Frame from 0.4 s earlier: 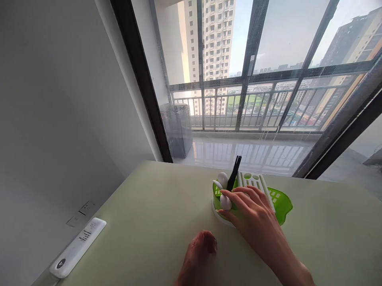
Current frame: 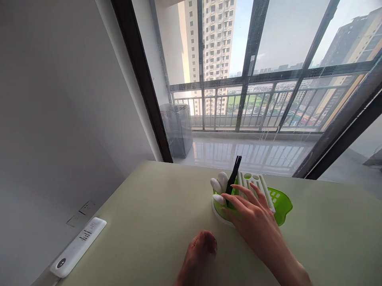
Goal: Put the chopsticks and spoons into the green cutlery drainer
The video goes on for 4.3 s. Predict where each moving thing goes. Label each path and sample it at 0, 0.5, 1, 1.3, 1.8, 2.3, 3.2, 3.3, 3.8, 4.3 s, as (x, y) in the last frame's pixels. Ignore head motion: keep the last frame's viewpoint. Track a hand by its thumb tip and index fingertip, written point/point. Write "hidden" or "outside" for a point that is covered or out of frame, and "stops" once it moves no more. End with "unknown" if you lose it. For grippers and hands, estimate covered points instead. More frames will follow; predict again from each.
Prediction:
green cutlery drainer: (253, 203) (253, 203) (253, 204) (257, 202) (290, 199) (323, 204) stops
white spoon: (219, 200) (218, 199) (287, 190) stops
right hand: (224, 208)/(222, 200) (226, 208)/(221, 205) (233, 202)/(229, 199) (245, 198)/(236, 194) (290, 192)/(277, 183) (319, 193)/(304, 182) (224, 204)/(223, 209) (223, 205)/(223, 209) (223, 206)/(222, 210) (223, 211)/(221, 214)

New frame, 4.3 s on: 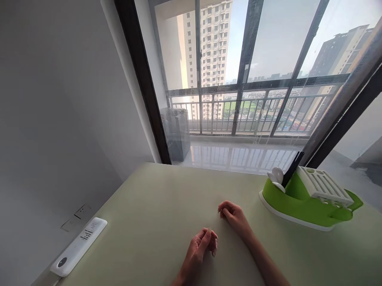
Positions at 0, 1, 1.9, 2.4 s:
left hand: (210, 230)/(216, 241) (212, 232)/(217, 243) (216, 234)/(220, 246) (231, 247)/(232, 260)
right hand: (221, 209)/(220, 212) (224, 222)/(221, 224) (241, 213)/(239, 213) (241, 214)/(239, 214)

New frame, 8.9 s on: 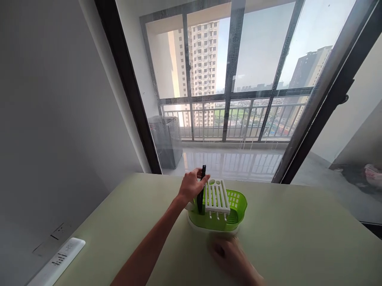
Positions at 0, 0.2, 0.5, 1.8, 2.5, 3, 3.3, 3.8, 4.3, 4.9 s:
bundle of black chopsticks: (201, 190) (202, 190) (201, 187) (128, 250) (116, 254) (128, 240) stops
bunch of white spoons: (190, 204) (190, 204) (190, 204) (190, 204) (190, 204) (190, 204) (190, 204) (190, 204) (194, 194) (193, 209)
left hand: (210, 176)/(207, 173) (207, 173)/(207, 176) (204, 167)/(204, 173) (149, 221)/(145, 227) (140, 227)/(131, 224) (143, 218)/(136, 216) (164, 206)/(162, 191) (197, 199)/(192, 174) (198, 192)/(199, 188) (199, 213)/(200, 207)

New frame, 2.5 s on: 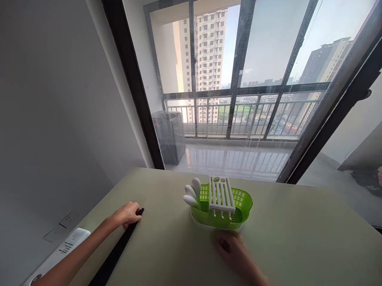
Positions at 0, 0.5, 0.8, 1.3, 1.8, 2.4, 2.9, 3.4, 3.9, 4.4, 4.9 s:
bunch of white spoons: (193, 192) (193, 192) (193, 192) (193, 192) (196, 191) (195, 206) (197, 197) (157, 194) (137, 245) (140, 250) (140, 250)
left hand: (142, 221)/(133, 217) (146, 212)/(139, 209) (166, 201)/(164, 187) (200, 196)/(196, 171) (201, 188)/(202, 184) (202, 210)/(203, 204) (201, 194)/(199, 199) (151, 168)/(155, 178) (158, 215)/(149, 221) (157, 223)/(152, 230) (158, 228)/(153, 235)

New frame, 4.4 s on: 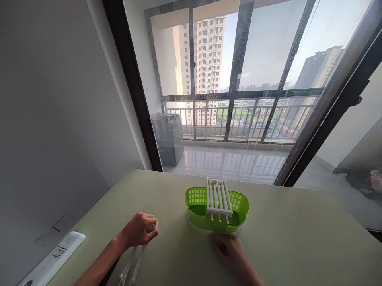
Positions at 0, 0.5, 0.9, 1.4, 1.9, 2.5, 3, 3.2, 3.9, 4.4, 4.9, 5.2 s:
green cutlery drainer: (217, 207) (217, 207) (217, 207) (217, 207) (207, 202) (162, 187) stops
left hand: (155, 227)/(149, 233) (156, 232)/(150, 239) (155, 234)/(152, 240) (198, 233)/(204, 221) (213, 220)/(214, 202) (160, 192)/(159, 184) (195, 224)/(197, 210) (221, 243)/(225, 229) (225, 253)/(228, 238) stops
right hand: (214, 245)/(221, 253) (214, 244)/(222, 254) (215, 244)/(223, 253) (213, 242)/(219, 254) (214, 241)/(220, 253) (212, 240)/(222, 253) (212, 240)/(220, 254) (214, 242)/(219, 254) (212, 244)/(213, 252) stops

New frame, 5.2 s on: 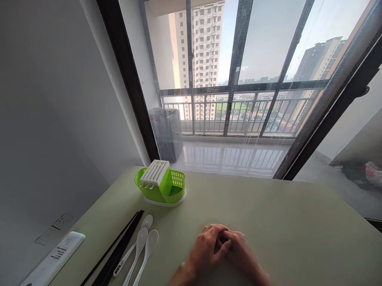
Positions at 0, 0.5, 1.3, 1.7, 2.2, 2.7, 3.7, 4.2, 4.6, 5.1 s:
right hand: (216, 239)/(217, 247) (219, 241)/(219, 249) (218, 240)/(219, 249) (218, 239)/(218, 248) (214, 237)/(224, 250) (215, 236)/(225, 250) stops

